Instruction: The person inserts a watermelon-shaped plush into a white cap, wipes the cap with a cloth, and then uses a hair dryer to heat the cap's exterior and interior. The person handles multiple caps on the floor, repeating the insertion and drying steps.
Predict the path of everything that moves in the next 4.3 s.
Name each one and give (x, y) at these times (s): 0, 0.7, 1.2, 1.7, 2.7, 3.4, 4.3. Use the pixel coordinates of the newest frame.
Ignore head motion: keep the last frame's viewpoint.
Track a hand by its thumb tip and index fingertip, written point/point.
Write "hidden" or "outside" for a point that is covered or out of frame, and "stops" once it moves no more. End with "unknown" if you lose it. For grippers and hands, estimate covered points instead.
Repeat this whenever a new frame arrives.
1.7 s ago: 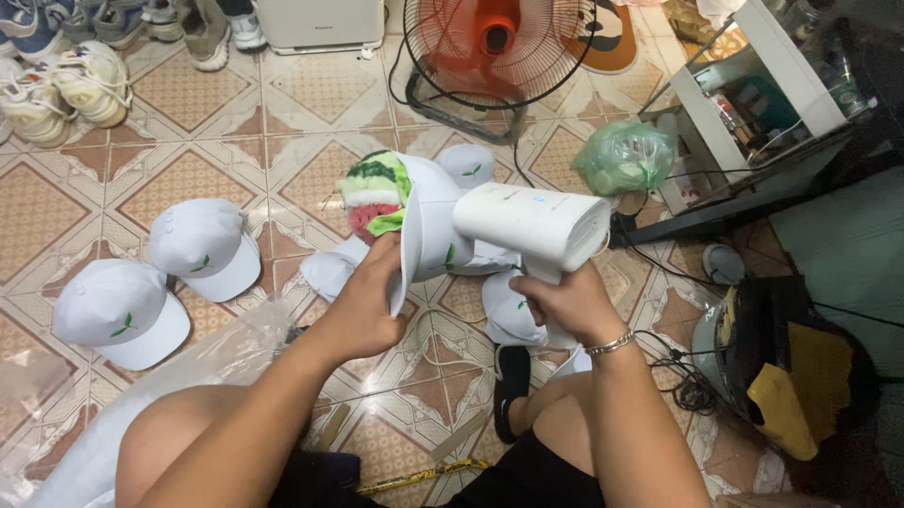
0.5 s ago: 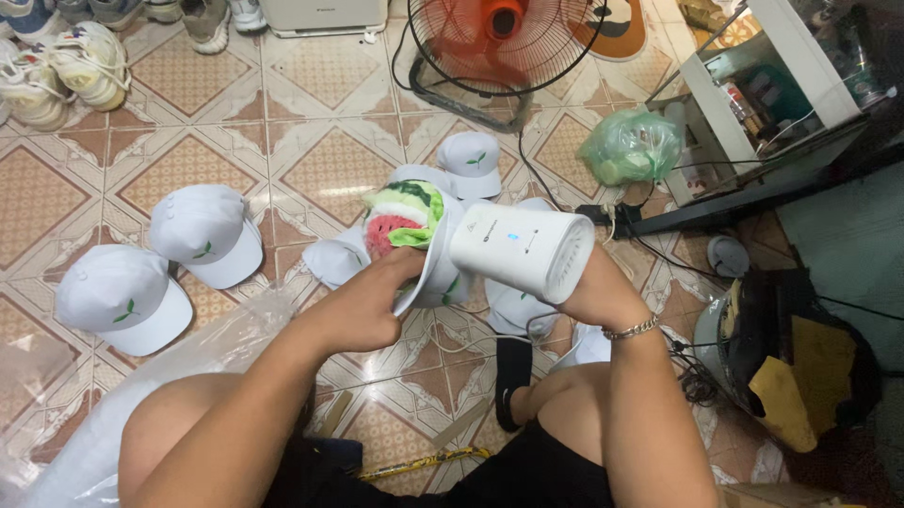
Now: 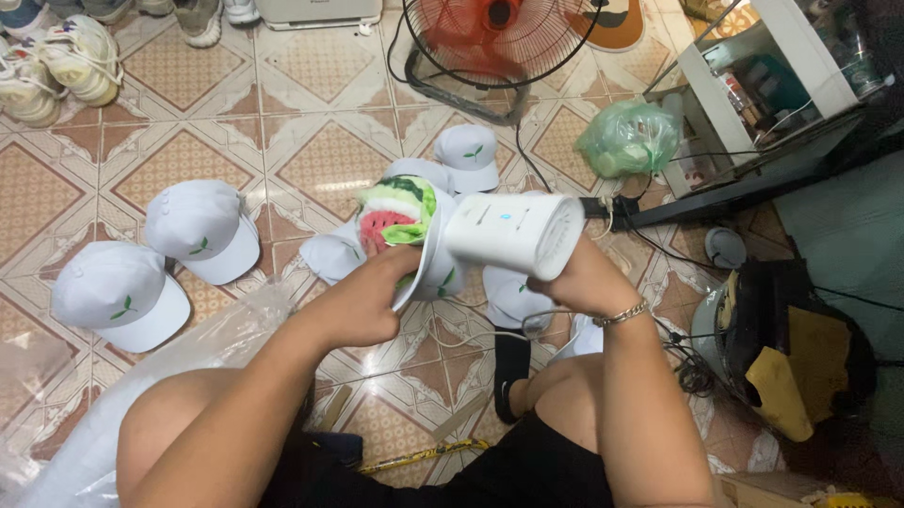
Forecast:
white cap with green sprout logo: (436, 251) (431, 248) (424, 219) (419, 208) (403, 206) (404, 210) (381, 218)
watermelon plush: (394, 214) (393, 215) (374, 192) (367, 177) (358, 168) (367, 162) hidden
white handheld steamer (dryer): (514, 237) (508, 255) (530, 217) (541, 208) (523, 230) (532, 229) (518, 237)
left hand: (389, 312)/(433, 265) (386, 312)/(433, 262) (397, 299)/(423, 240) (387, 299)/(413, 233) (378, 293)/(390, 235) (374, 301)/(389, 249) (364, 282)/(379, 225)
right hand: (527, 285)/(524, 217) (526, 297)/(516, 251) (522, 275)/(527, 259) (527, 270)/(532, 259) (527, 289)/(530, 272) (535, 291)/(534, 264) (520, 299)/(524, 270)

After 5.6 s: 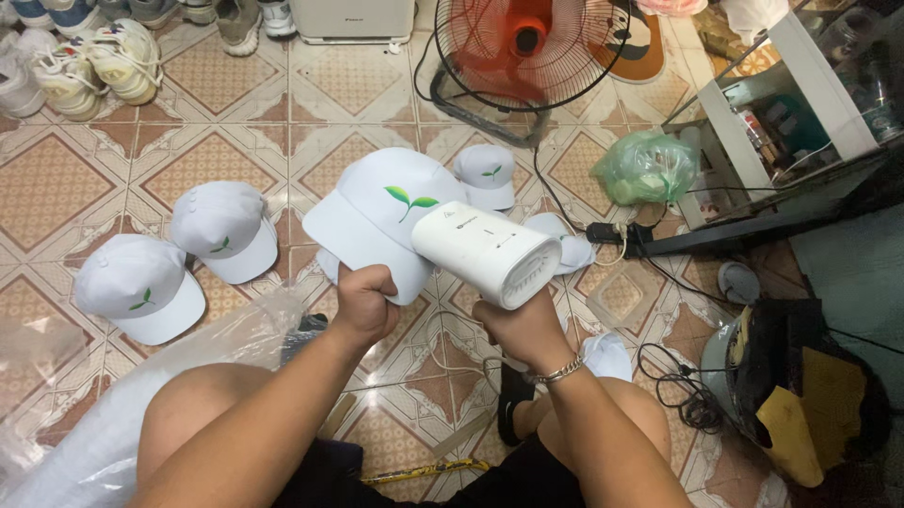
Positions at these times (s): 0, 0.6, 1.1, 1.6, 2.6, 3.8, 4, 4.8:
white cap with green sprout logo: (381, 220) (376, 212) (376, 210) (376, 211) (371, 208) (369, 207) (364, 207) (364, 200)
white handheld steamer (dryer): (487, 254) (497, 242) (512, 228) (506, 229) (488, 250) (479, 259) (504, 238) (486, 252)
left hand: (390, 285)/(396, 241) (390, 287)/(392, 258) (390, 284)/(391, 262) (388, 284)/(388, 253) (377, 284)/(385, 248) (397, 285)/(399, 295) (386, 280)/(386, 293) (390, 282)/(390, 293)
right hand: (476, 307)/(482, 288) (479, 300)/(484, 285) (486, 282)/(494, 271) (482, 285)/(493, 269) (482, 304)/(485, 276) (461, 313)/(469, 298) (478, 293)/(486, 283) (462, 309)/(467, 289)

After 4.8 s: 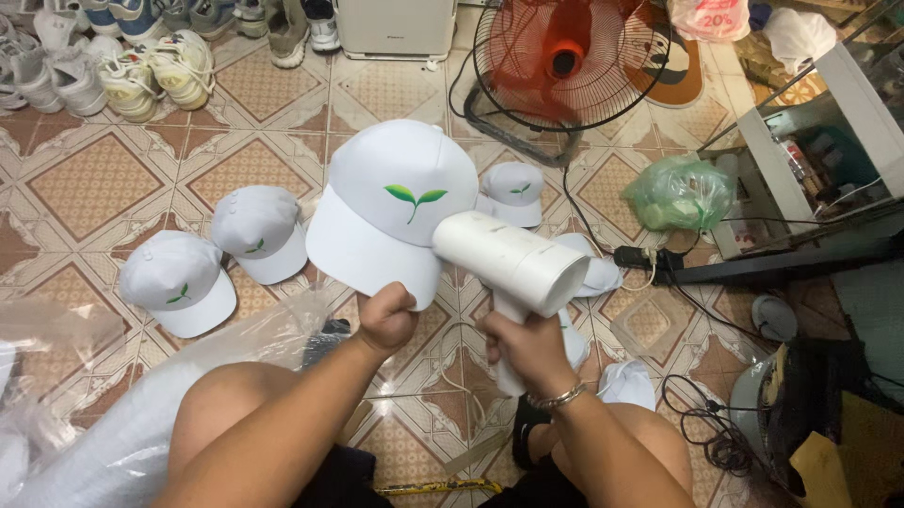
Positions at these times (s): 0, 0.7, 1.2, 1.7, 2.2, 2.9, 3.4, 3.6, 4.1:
white cap with green sprout logo: (393, 207) (393, 195) (432, 204) (437, 204) (443, 204) (456, 211) (463, 215) (448, 213) (446, 209)
watermelon plush: hidden (317, 173) (372, 184) (375, 182) (383, 179) (402, 190) (406, 185) (398, 188) (388, 184)
white handheld steamer (dryer): (510, 265) (566, 235) (546, 246) (558, 239) (551, 249) (538, 257) (564, 241) (540, 256) (551, 248)
left hand: (412, 289)/(412, 301) (424, 293)/(420, 285) (437, 300)/(431, 229) (440, 304)/(438, 228) (440, 307)/(435, 229) (445, 317)/(454, 231) (443, 319)/(460, 233) (445, 311)/(448, 219) (436, 308)/(431, 216)
right hand: (482, 321)/(489, 301) (527, 284)/(536, 271) (524, 302)/(533, 287) (527, 300)/(535, 287) (532, 306)/(539, 291) (522, 311)/(532, 295) (537, 302)/(544, 291) (526, 311)/(533, 295) (532, 304)/(539, 291)

